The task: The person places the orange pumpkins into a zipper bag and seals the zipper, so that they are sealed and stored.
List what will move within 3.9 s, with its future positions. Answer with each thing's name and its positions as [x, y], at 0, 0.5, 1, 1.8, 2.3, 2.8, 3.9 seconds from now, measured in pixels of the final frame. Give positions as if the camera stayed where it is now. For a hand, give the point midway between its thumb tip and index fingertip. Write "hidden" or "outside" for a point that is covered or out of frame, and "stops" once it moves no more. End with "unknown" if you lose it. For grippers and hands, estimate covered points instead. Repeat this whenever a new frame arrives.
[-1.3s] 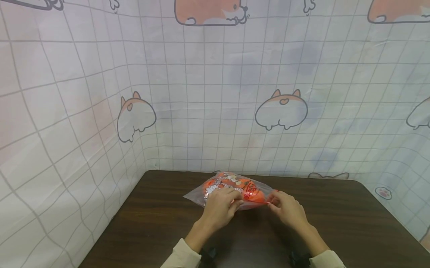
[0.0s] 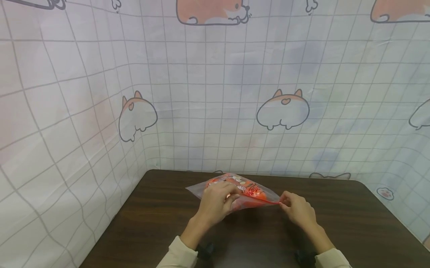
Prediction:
clear zipper bag of orange pumpkins: [234, 188] [234, 188] [235, 189] [235, 189] [235, 193] [235, 197] [236, 203]
left hand: [239, 193] [239, 194] [239, 195] [241, 198] [242, 205] [248, 216] [255, 234]

